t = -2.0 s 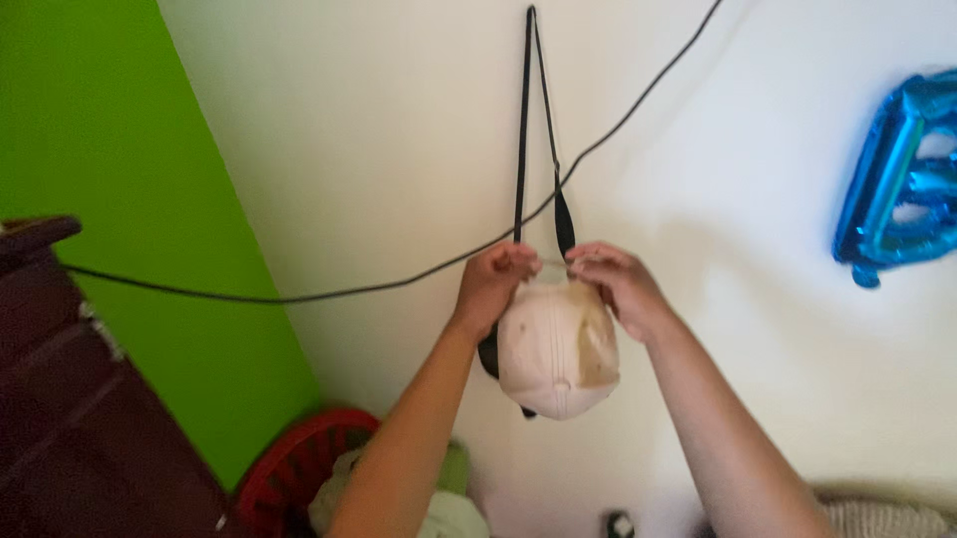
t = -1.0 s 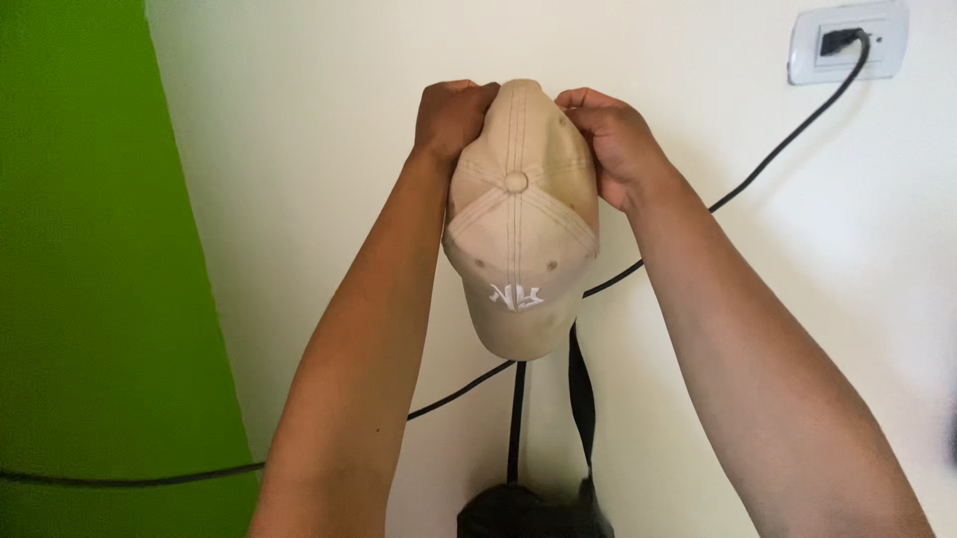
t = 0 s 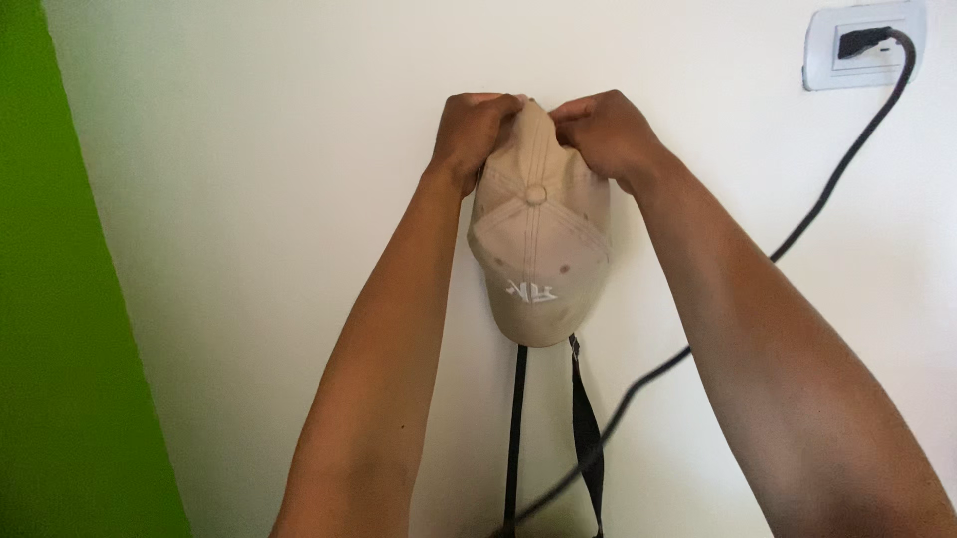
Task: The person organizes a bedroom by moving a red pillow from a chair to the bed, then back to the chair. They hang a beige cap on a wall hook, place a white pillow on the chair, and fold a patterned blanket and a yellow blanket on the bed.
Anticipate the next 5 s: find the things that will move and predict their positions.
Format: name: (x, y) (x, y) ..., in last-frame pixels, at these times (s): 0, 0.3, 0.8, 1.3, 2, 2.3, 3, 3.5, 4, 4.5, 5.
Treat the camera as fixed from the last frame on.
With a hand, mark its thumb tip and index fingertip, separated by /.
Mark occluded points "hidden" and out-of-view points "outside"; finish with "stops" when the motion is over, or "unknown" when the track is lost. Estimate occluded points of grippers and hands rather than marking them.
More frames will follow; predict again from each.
beige baseball cap: (538, 227) (539, 228) (534, 242) (537, 240) (526, 301) (526, 301) (526, 301) hidden hidden hidden hidden
left hand: (519, 98)/(525, 112) (521, 103)/(521, 134) (520, 129)/(527, 126) (519, 138)/(533, 139) (523, 58)/(534, 51) (602, 98)/(603, 125) outside outside unknown
right hand: (558, 126)/(544, 128) (544, 133)/(531, 142) (549, 145)/(533, 137) (567, 165)/(557, 136) (610, 76)/(593, 72) (692, 130)/(679, 118) outside unknown

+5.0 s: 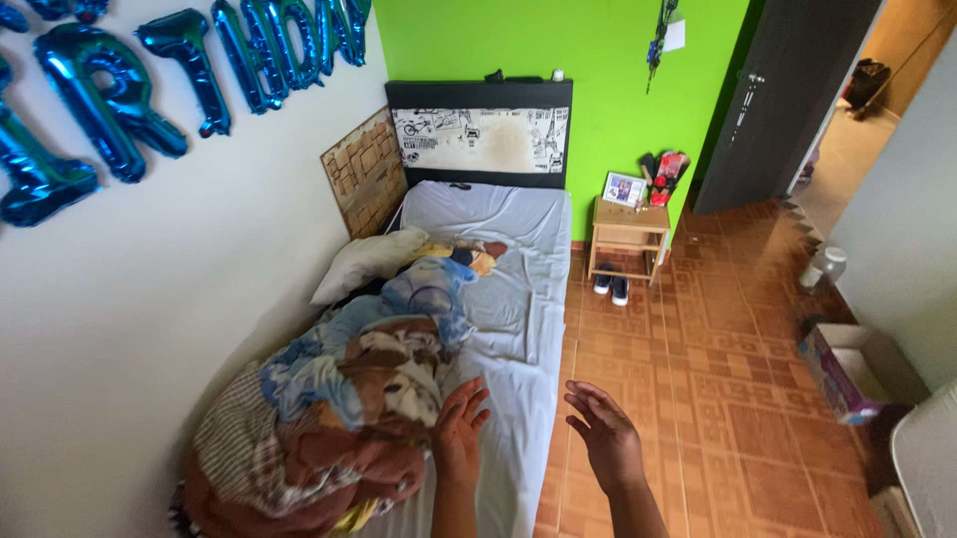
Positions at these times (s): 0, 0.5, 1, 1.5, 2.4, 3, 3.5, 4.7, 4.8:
left hand: (458, 402)/(469, 383) (498, 338)/(501, 324) (514, 302)/(512, 291) (501, 267)/(498, 259) (438, 202)/(435, 198) (436, 180)/(428, 179) (436, 180)/(428, 180) (379, 268)/(374, 273) (376, 275)/(369, 281)
right hand: (595, 401)/(580, 386) (622, 320)/(604, 312) (619, 271)/(599, 270) (591, 235)/(574, 236) (496, 169)/(484, 170) (459, 152)/(449, 157) (448, 160)/(438, 165) (395, 241)/(389, 248) (394, 245)/(388, 252)

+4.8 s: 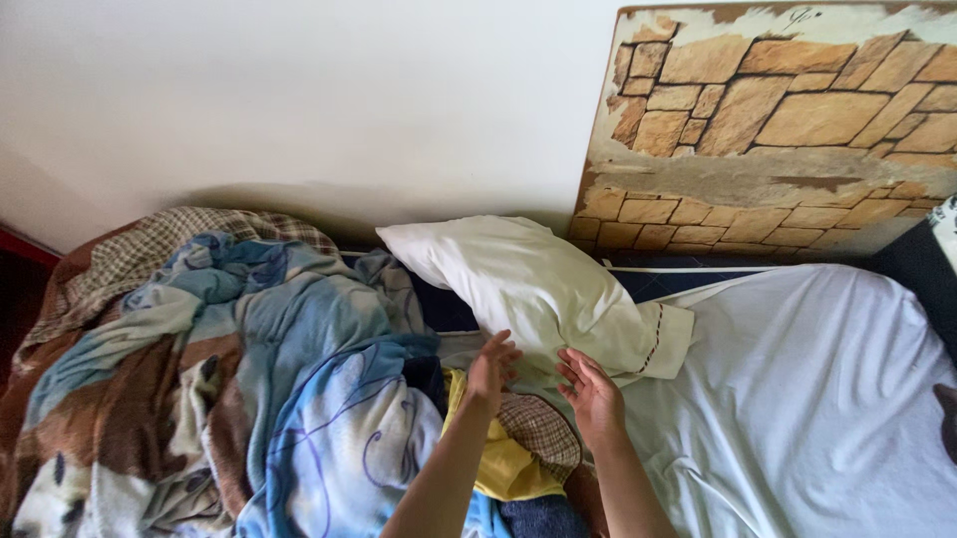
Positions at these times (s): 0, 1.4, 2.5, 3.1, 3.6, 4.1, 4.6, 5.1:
white pillow: (538, 293) (549, 398) outside outside outside outside outside outside
left hand: (506, 345)/(509, 331) (523, 419)/(549, 428) outside outside outside unknown
right hand: (586, 363)/(572, 351) (575, 419)/(565, 405) outside outside outside outside outside outside

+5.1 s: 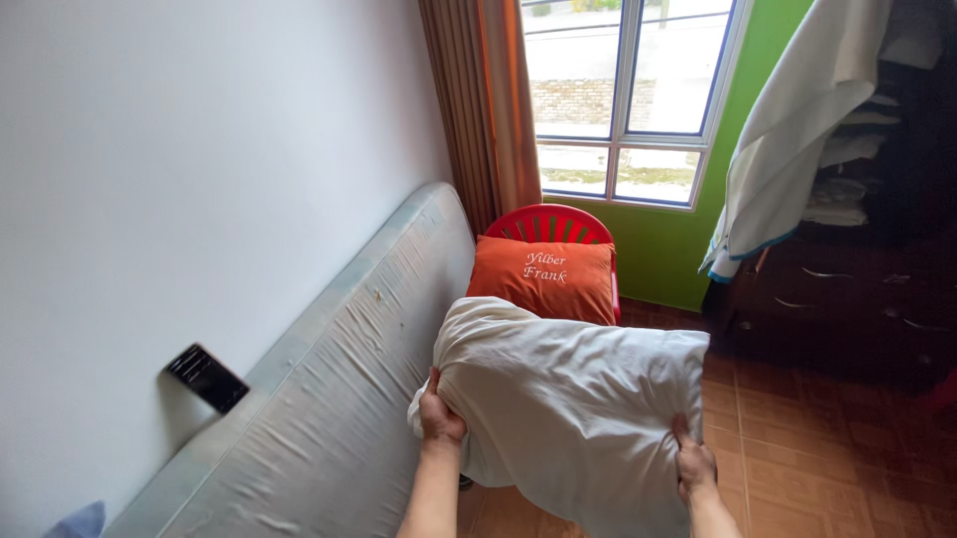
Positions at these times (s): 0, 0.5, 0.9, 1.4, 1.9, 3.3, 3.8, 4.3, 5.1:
white pillow: (565, 411) (545, 329) (533, 270) (527, 258) (529, 255) (542, 268) (542, 268) (542, 268) hidden
left hand: (431, 369)/(455, 355) (435, 299)/(454, 287) (446, 244)/(461, 238) (453, 235)/(458, 247) (502, 240)/(487, 237) (471, 223)/(485, 232) (529, 215)/(556, 221) (632, 282)/(671, 298) outside
right hand: (678, 411)/(669, 426) (645, 323)/(638, 339) (612, 265)/(611, 285) (602, 246)/(614, 266) (561, 254)/(585, 252) (624, 211)/(620, 221) (691, 288)/(695, 287) (786, 523)/(809, 500) outside

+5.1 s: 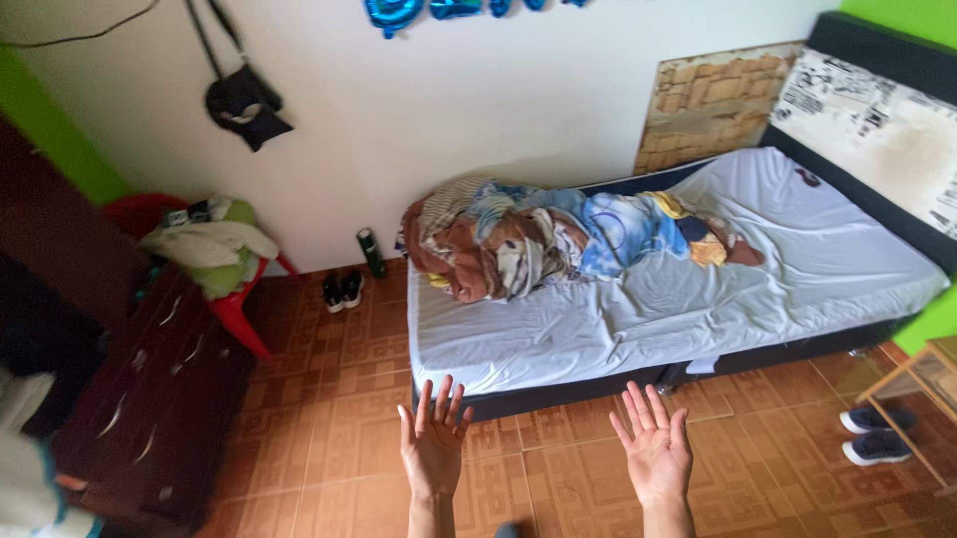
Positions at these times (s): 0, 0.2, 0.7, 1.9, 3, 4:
blue and brown fleece blanket: (568, 236) (568, 236) (568, 236) (568, 236) (563, 235) (592, 245)
left hand: (398, 408)/(428, 379) (417, 365)/(446, 345) (438, 259)/(463, 252) (479, 226)/(482, 233) (529, 281)/(520, 265) (567, 297)/(577, 292)
right hand: (688, 411)/(647, 384) (688, 378)/(650, 357) (654, 268)/(626, 261) (574, 215)/(556, 222) (529, 236)/(534, 243) (584, 247)/(599, 237)

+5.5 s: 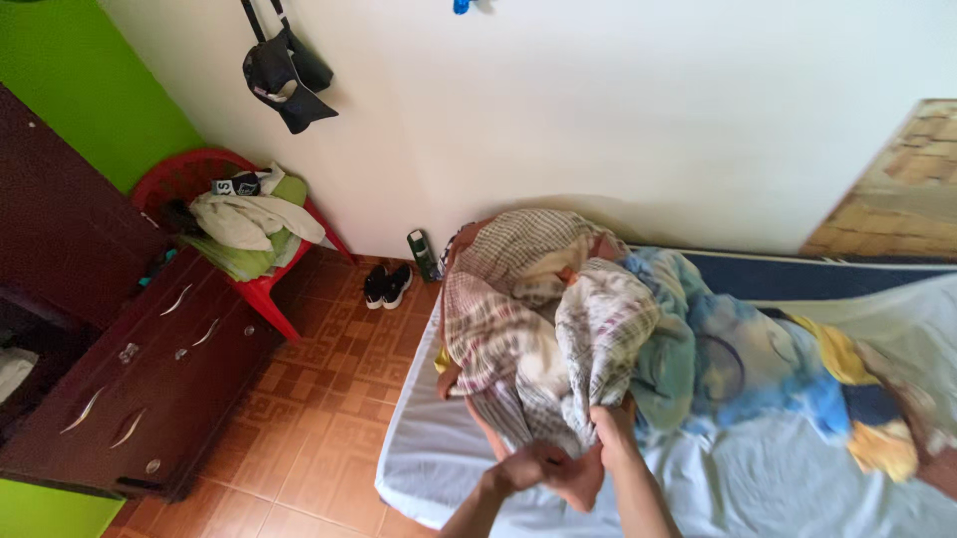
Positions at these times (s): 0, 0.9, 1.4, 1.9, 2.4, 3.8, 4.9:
plaid patchwork quilt with brown border: (535, 336) (580, 431) (624, 469) (604, 433) (596, 400) (725, 410) (688, 413)
left hand: (563, 480)/(571, 475) outside outside (685, 493)/(662, 477) outside (783, 421)/(782, 394) (645, 438)/(632, 417)
right hand: (587, 408)/(587, 397) (738, 535)/(706, 525) (741, 514)/(723, 511) outside (714, 475)/(712, 482) (856, 432)/(825, 420) (753, 418)/(758, 406)

